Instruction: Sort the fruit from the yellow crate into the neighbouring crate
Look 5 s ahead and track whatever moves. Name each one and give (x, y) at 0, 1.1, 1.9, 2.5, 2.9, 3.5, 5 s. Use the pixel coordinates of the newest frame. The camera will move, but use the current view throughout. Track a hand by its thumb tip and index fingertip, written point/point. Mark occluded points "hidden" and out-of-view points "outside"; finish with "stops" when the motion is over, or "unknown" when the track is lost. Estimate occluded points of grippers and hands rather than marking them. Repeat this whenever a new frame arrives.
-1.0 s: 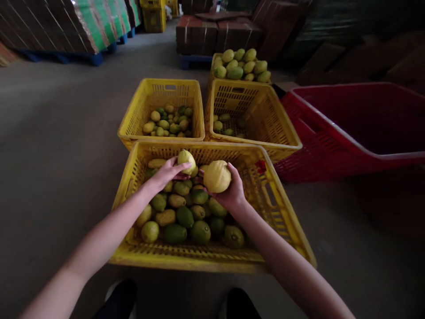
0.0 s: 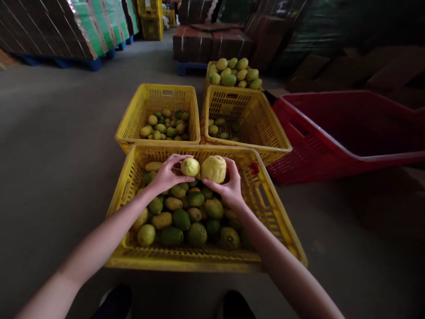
large yellow lemon: (214, 170) (212, 175) (208, 184) (209, 192) (208, 190) (211, 177) (213, 165)
small pale yellow lemon: (190, 167) (180, 169) (177, 177) (183, 187) (182, 185) (182, 178) (192, 168)
left hand: (195, 178)/(192, 159) (177, 159)/(188, 160) (176, 161)/(183, 167) (188, 169)/(194, 184) (184, 166)/(190, 178) (178, 171)/(189, 174) (197, 174)/(191, 160)
right hand: (203, 178)/(216, 161) (217, 164)/(206, 164) (213, 166)/(198, 171) (213, 175)/(199, 179) (213, 167)/(196, 175) (218, 171)/(204, 173) (208, 177)/(219, 157)

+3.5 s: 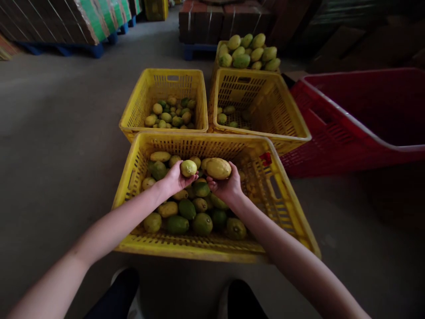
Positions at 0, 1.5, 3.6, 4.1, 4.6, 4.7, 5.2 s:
large yellow lemon: (218, 168) (222, 155) (259, 116) hidden hidden hidden hidden
small pale yellow lemon: (189, 168) (199, 158) hidden hidden hidden hidden hidden
yellow-green lemon: hidden hidden hidden hidden (221, 161) (226, 152) (228, 168)
left hand: (184, 162)/(195, 165) (205, 164)/(199, 150) unknown
right hand: (227, 161)/(211, 163) (217, 168)/(229, 147) (267, 105)/(258, 108) (219, 156)/(226, 154) (219, 160)/(223, 156) (226, 152)/(224, 148) (236, 153)/(228, 155)

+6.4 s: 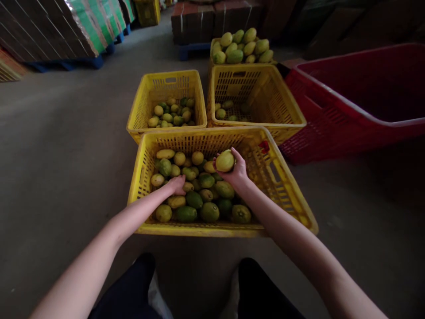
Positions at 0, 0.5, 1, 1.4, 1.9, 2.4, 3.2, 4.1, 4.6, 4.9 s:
yellow-green lemon: (224, 161) (225, 155) (215, 155) (209, 163) (212, 162) (211, 167) (216, 166) stops
yellow lemon: hidden (192, 173) (174, 143) (190, 164) (194, 164) (192, 163) (190, 163) stops
left hand: (184, 194)/(186, 179) (198, 179)/(188, 176) (165, 134)/(179, 137) (185, 147)/(195, 160) (191, 147)/(199, 154) (189, 151)/(197, 158) (186, 152)/(195, 159) stops
right hand: (230, 148)/(225, 151) (231, 150)/(226, 147) (206, 161)/(213, 147) (195, 174)/(203, 158) (206, 160)/(207, 153) (210, 153)/(207, 155) (217, 153)/(217, 156) (214, 155)/(213, 156) stops

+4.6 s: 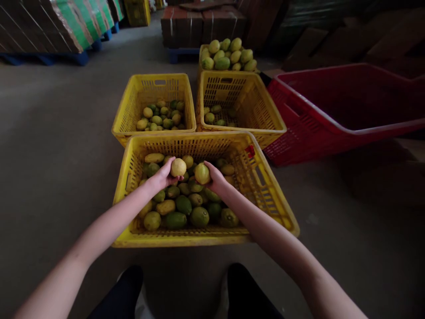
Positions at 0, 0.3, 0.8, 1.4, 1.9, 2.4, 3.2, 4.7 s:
yellow-green lemon: (203, 174) (203, 172) (203, 169) (201, 169) (204, 158) (202, 159) (196, 162) (180, 159)
yellow lemon: (178, 167) (177, 168) (180, 169) (181, 167) (182, 157) (183, 158) (170, 162) (199, 160)
left hand: (174, 158)/(183, 164) (173, 159)/(182, 163) (176, 160)/(184, 166) (177, 158)/(182, 162) (190, 168)/(181, 151) (189, 170)/(184, 153) (168, 152)/(178, 148) (186, 168)/(181, 150)
right hand: (202, 162)/(200, 166) (204, 161)/(201, 163) (205, 162)/(201, 163) (202, 160)/(200, 162) (195, 167)/(205, 150) (193, 169)/(205, 153) (200, 156)/(198, 152) (190, 169)/(203, 153)

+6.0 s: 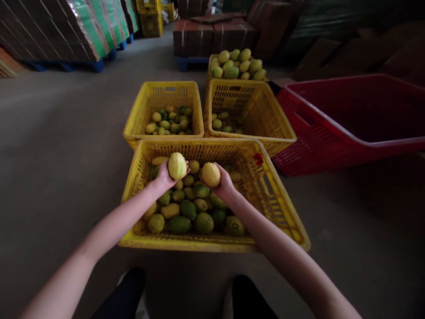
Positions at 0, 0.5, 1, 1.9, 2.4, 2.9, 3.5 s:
yellow-green lemon: (177, 166) (177, 166) (179, 165) (190, 161) (189, 168) (186, 168) (183, 155)
yellow lemon: (211, 175) (211, 177) (209, 171) (210, 165) (212, 170) (215, 174) (211, 156)
left hand: (173, 157)/(181, 155) (174, 158)/(184, 157) (174, 160)/(184, 159) (197, 170)/(192, 152) (186, 158)/(193, 163) (182, 159)/(191, 161) (178, 146)/(185, 137)
right hand: (212, 163)/(206, 166) (211, 164)/(205, 166) (212, 163)/(202, 165) (202, 169)/(209, 156) unknown

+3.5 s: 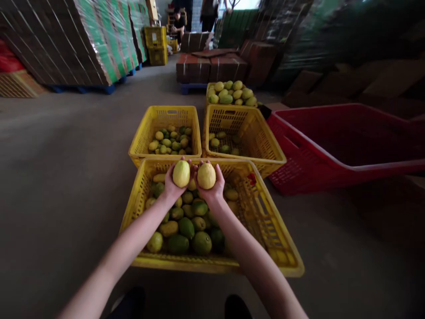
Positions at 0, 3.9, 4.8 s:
large green lemon: (201, 243) hidden (180, 202)
left hand: (177, 165)/(184, 157) (173, 209)/(173, 208) (191, 184)/(198, 202)

